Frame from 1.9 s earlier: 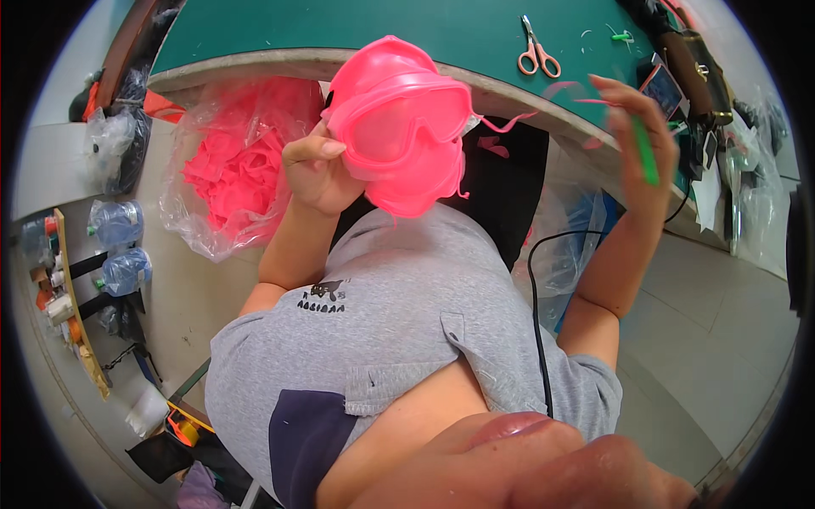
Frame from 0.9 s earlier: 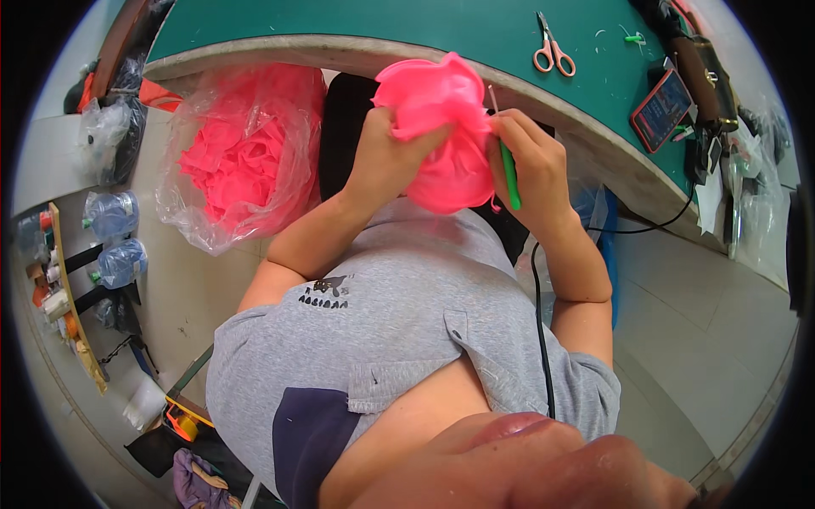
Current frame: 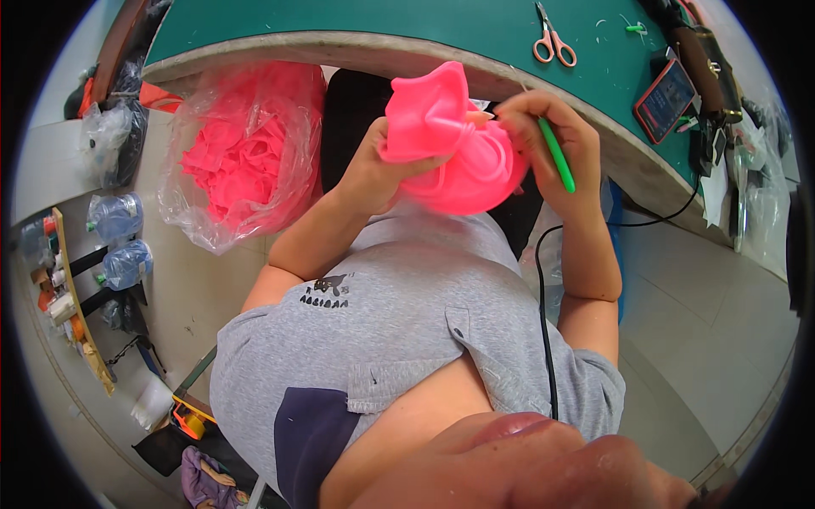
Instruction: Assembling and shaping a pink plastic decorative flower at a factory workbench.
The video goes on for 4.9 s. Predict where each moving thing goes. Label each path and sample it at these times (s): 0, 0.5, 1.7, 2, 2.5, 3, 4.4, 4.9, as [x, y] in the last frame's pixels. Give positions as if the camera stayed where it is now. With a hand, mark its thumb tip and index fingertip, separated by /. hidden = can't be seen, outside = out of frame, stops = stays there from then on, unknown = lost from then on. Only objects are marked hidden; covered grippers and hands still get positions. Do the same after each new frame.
pink silicone mask-shaped piece: [455, 140] [446, 135] [433, 123] [425, 132] [415, 127] [423, 129] [428, 149] [428, 146]
small pink-handled scissors: [550, 37] [550, 37] [550, 37] [552, 42] [531, 147] [534, 141] [541, 152] [538, 150]
green-handled pick tool: [553, 148] [540, 165] [613, 80] [567, 47] [575, 191] [571, 187] [571, 197] [566, 196]
left hand: [451, 151]/[460, 111] [450, 157]/[455, 109] [443, 151]/[442, 109] [435, 171]/[418, 117] [436, 166]/[416, 104] [433, 151]/[425, 116] [424, 172]/[429, 103] [431, 175]/[431, 105]
right hand: [514, 114]/[511, 108] [506, 132]/[500, 117] [600, 43]/[598, 29] [559, 51]/[570, 43] [559, 167]/[547, 126] [567, 166]/[548, 116] [578, 166]/[558, 120] [576, 162]/[554, 118]

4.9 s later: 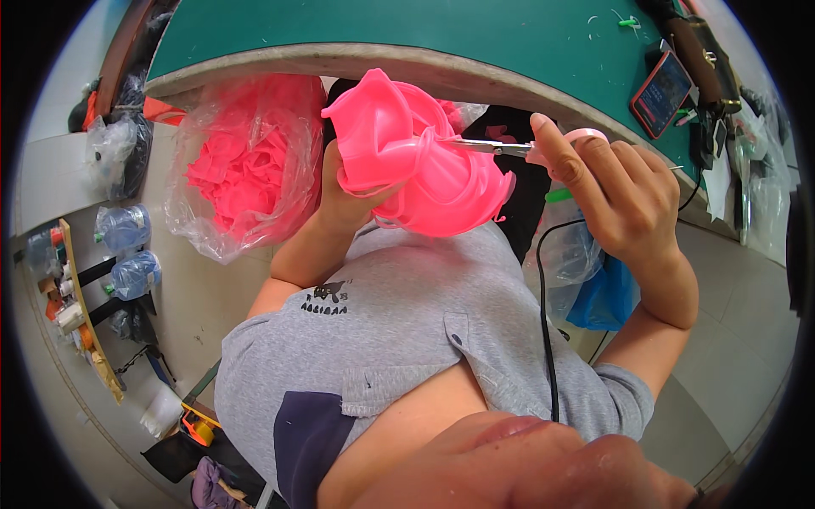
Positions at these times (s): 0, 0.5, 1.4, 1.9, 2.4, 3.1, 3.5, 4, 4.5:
pink silicone mask-shaped piece: [418, 153] [418, 155] [420, 125] [416, 111] [420, 104] [408, 109] [386, 125] [411, 104] [391, 103]
small pink-handled scissors: [525, 150] [525, 152] [562, 40] [535, 40] stops
green-handled pick tool: [559, 196] [559, 198] [577, 41] [478, 134] [569, 116] [502, 209] [697, 73] [528, 102] [480, 123]
left hand: [421, 181]/[419, 112] [420, 182]/[421, 106] [418, 160]/[425, 103] [370, 93]/[425, 76] [420, 137]/[422, 72] [426, 145]/[424, 87] [362, 185]/[359, 94] [391, 160]/[399, 83] [396, 122]/[410, 89]
right hand: [569, 161]/[542, 118] [567, 161]/[542, 118] [565, 50]/[568, 25] [465, 129]/[462, 119] [526, 106]/[521, 112] [463, 140]/[468, 127] [664, 39]/[663, 33] [475, 81]/[475, 69] [452, 89]/[461, 74]

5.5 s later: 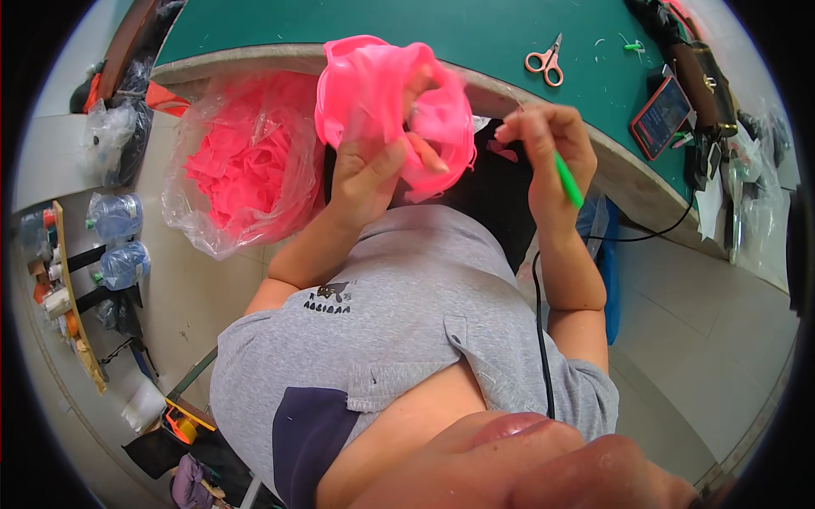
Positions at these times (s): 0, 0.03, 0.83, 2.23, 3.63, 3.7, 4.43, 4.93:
pink silicone mask-shaped piece: [392, 108] [389, 108] [394, 113] [406, 119] [428, 122] [428, 126] [431, 137] [425, 138]
green-handled pick tool: [564, 176] [573, 169] [506, 153] [535, 150] [559, 157] [562, 151] [549, 141] [560, 182]
left hand: [391, 139]/[376, 64] [401, 146]/[384, 67] [389, 138]/[395, 84] [434, 161]/[419, 71] [455, 140]/[459, 126] [456, 146]/[461, 127] [445, 145]/[447, 126] [447, 145]/[443, 118]
right hand: [523, 124]/[529, 120] [526, 114]/[525, 111] [475, 118]/[471, 112] [480, 111]/[480, 122] [504, 105]/[500, 118] [506, 99]/[501, 113] [521, 102]/[504, 70] [508, 161]/[501, 149]

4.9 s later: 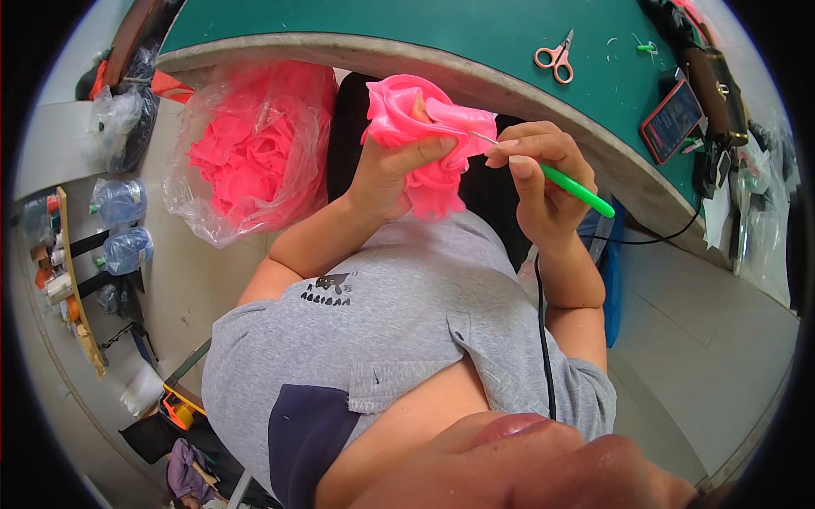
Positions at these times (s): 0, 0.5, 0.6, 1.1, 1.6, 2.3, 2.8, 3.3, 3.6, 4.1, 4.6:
pink silicone mask-shaped piece: [428, 131] [427, 132] [428, 132] [423, 127] [433, 137] [420, 144] [429, 130] [452, 134] [444, 129] [437, 123] [424, 131]
green-handled pick tool: [567, 183] [567, 194] [564, 193] [517, 202] [592, 137] [611, 87] [563, 152] [542, 178] [520, 168] [676, 155] [745, 236]
left hand: [451, 139]/[448, 111] [454, 136]/[443, 118] [452, 136]/[439, 118] [445, 130]/[432, 99] [433, 160]/[418, 134] [435, 183]/[424, 162] [328, 85]/[426, 74] [449, 140]/[468, 103] [456, 133]/[464, 115] [377, 103]/[419, 88] [336, 85]/[379, 73]
right hand: [514, 159]/[506, 145] [512, 160]/[507, 148] [509, 162]/[504, 149] [475, 148]/[488, 137] [553, 92]/[552, 81] [570, 79]/[553, 73] [531, 128]/[524, 111] [499, 135]/[515, 128] [495, 130]/[519, 110] [675, 102]/[663, 102] [767, 220]/[763, 217]

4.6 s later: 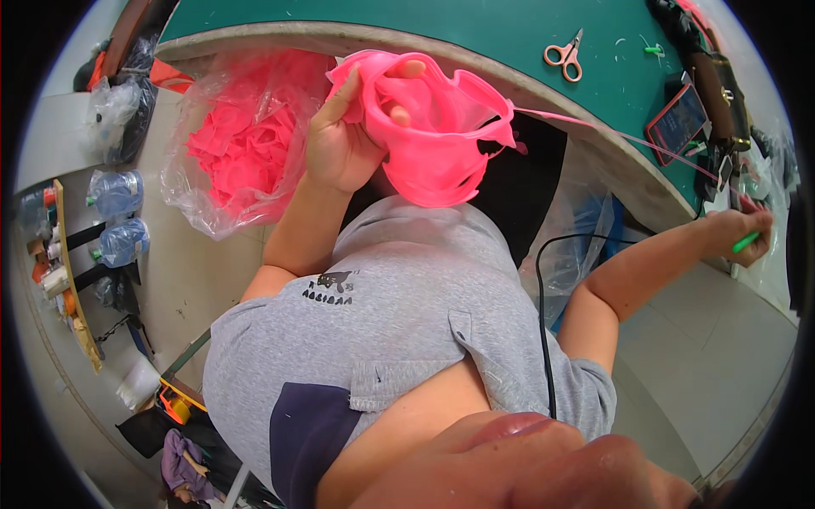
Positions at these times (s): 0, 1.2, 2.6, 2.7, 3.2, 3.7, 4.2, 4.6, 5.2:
pink silicone mask-shaped piece: [430, 125] [373, 118] [451, 150] [449, 157] [435, 175] [429, 180] [433, 181] [435, 155] [454, 127]
small pink-handled scissors: [568, 56] [568, 56] [567, 58] [568, 60] [513, 144] [510, 155] [501, 160] [561, 88] [553, 60]
green-handled pick tool: [745, 241] [615, 163] [564, 55] [581, 66] [545, 171] [550, 181] [535, 190] [580, 127] [582, 61]
left hand: [341, 75]/[386, 65] [302, 87]/[363, 59] [431, 124]/[460, 128] [426, 120]/[461, 127] [447, 137]/[486, 146] [428, 140]/[482, 137] [441, 145]/[476, 145] [440, 113]/[453, 115] [442, 109]/[457, 96]
right hand: [767, 225]/[763, 222] [587, 115]/[585, 113] [558, 55]/[573, 57] [577, 75]/[584, 59] [550, 147]/[533, 116] [559, 157]/[534, 123] [544, 164]/[521, 130] [573, 109]/[568, 77] [561, 82]/[571, 76]

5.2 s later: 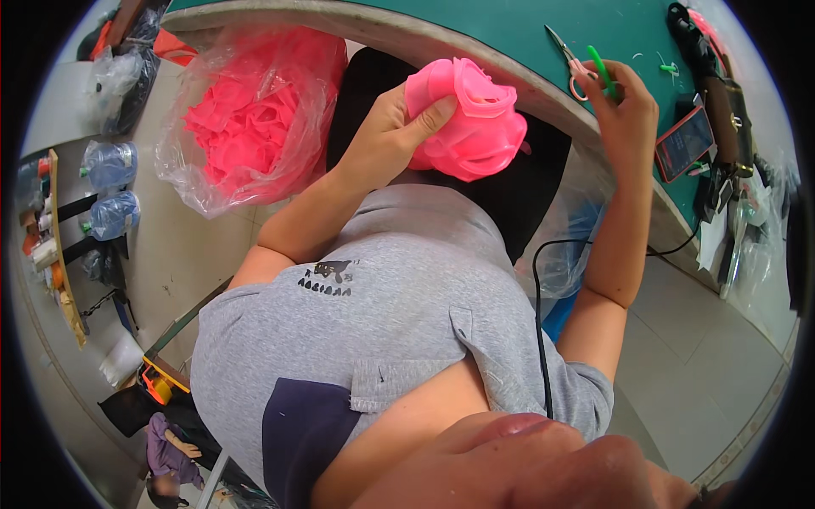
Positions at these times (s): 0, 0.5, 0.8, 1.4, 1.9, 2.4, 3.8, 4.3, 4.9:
pink silicone mask-shaped piece: [469, 121] [451, 100] [429, 84] [381, 100] [421, 110] [431, 121] [444, 131] [432, 174] [425, 188]
small pink-handled scissors: [573, 66] [575, 67] [575, 67] [575, 67] [575, 67] [575, 67] [571, 61] [542, 90] [530, 130]
green-handled pick tool: [601, 71] [558, 60] [726, 155] [690, 134] [487, 81] [567, 57] [592, 77] [566, 117] [553, 160]
left hand: [459, 101]/[474, 90] [448, 112]/[450, 97] [336, 65]/[365, 45] [315, 64]/[330, 44] [351, 84]/[379, 49] [365, 96]/[396, 63] [415, 80]/[445, 77] [438, 109]/[459, 127] [447, 130]/[467, 143]
right hand: [577, 89]/[588, 84] [540, 66]/[542, 74] [714, 138]/[703, 139] [681, 140]/[671, 137] [471, 99]/[471, 77] [540, 67]/[532, 61] [590, 81]/[595, 65] [559, 98]/[555, 61] [573, 132]/[538, 100]

